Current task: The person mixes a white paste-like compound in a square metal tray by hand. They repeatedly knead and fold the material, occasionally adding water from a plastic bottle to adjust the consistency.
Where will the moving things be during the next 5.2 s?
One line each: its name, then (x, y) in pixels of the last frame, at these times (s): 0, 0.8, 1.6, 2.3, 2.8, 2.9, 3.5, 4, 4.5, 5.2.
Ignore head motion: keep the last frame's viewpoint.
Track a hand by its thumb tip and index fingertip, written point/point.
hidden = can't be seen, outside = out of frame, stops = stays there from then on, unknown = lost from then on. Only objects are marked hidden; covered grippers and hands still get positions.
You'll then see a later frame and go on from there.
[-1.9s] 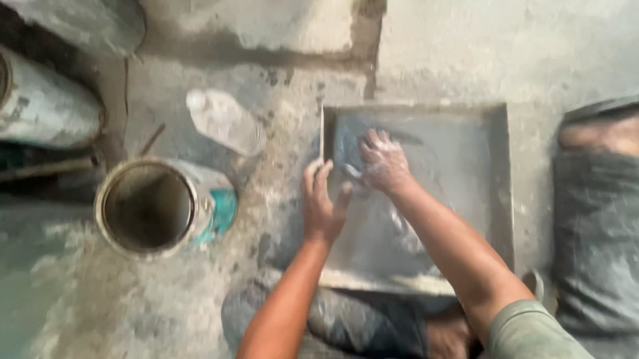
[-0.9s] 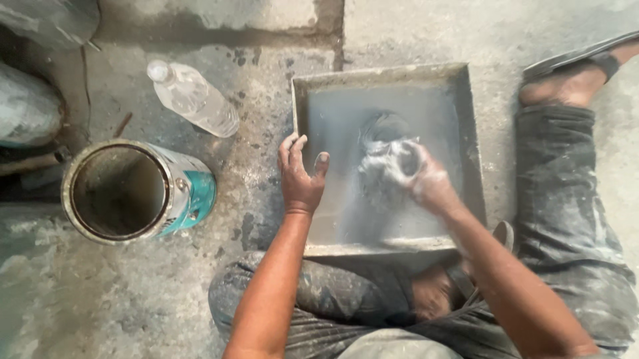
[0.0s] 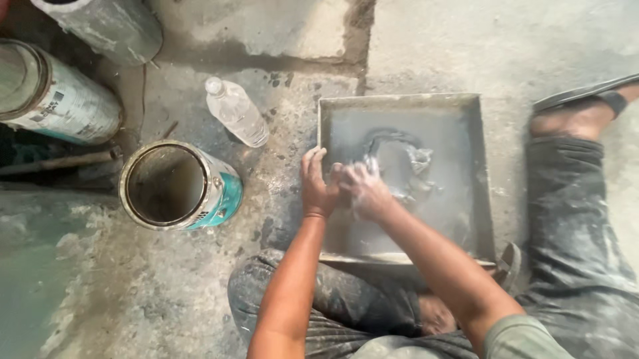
white-grey paste lump: (396, 170) (396, 169) (391, 176) (388, 163) (392, 163) (388, 165) (399, 181) (376, 163) (385, 178) (395, 171)
left hand: (340, 164)/(324, 150) (340, 163)/(324, 149) (343, 163)/(324, 149) (334, 165)/(322, 151) (341, 163)/(324, 148) (339, 161)/(323, 146) (339, 162)/(323, 148) (324, 157)/(319, 145) (326, 162)/(318, 148) (337, 159)/(322, 145)
right hand: (352, 204)/(343, 185) (363, 209)/(351, 192) (390, 215)/(386, 202) (347, 202)/(337, 178) (396, 179)/(402, 150) (372, 168)/(376, 138) (402, 226)/(392, 202) (349, 156)/(341, 140) (370, 224)/(362, 212) (341, 165)/(345, 144)

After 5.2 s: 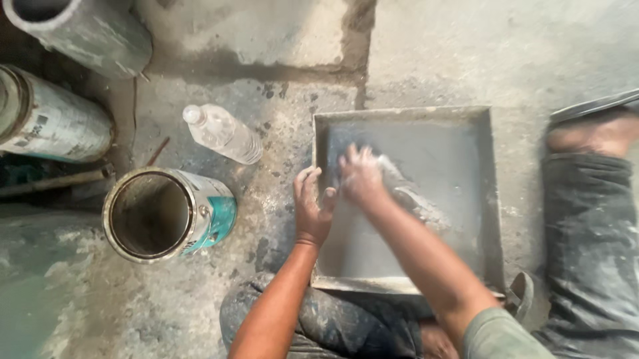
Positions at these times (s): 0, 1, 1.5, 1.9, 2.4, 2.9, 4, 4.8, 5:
white-grey paste lump: (399, 191) (396, 203) (402, 191) (406, 182) (395, 179) (390, 200) (396, 190) (386, 184) (390, 200)
right hand: (342, 184)/(346, 161) (342, 168)/(340, 154) (364, 193)/(362, 173) (350, 199)/(349, 184) (399, 179)/(410, 159) (383, 231)/(371, 219) (420, 250)/(401, 229) (353, 203)/(348, 184) (394, 247)/(384, 237)

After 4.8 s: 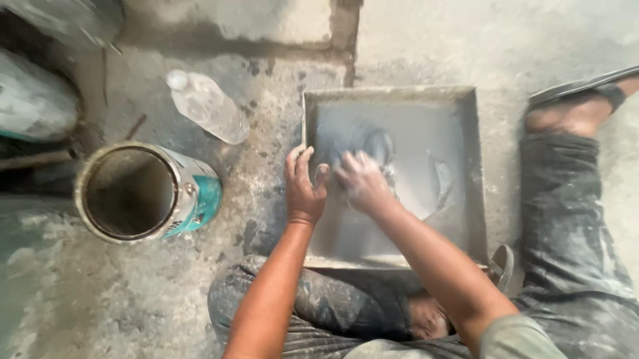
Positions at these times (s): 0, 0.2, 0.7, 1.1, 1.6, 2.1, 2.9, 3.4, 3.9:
white-grey paste lump: (377, 165) (382, 179) (399, 174) (400, 179) (386, 180) (404, 192) (409, 189) (415, 186) (404, 194)
right hand: (345, 184)/(340, 165) (386, 225)/(376, 215) (348, 157)/(346, 133) (374, 200)/(370, 176) (333, 145)/(330, 124) (370, 238)/(359, 228) (355, 235)/(335, 209) (381, 148)/(384, 136) (400, 229)/(437, 201)

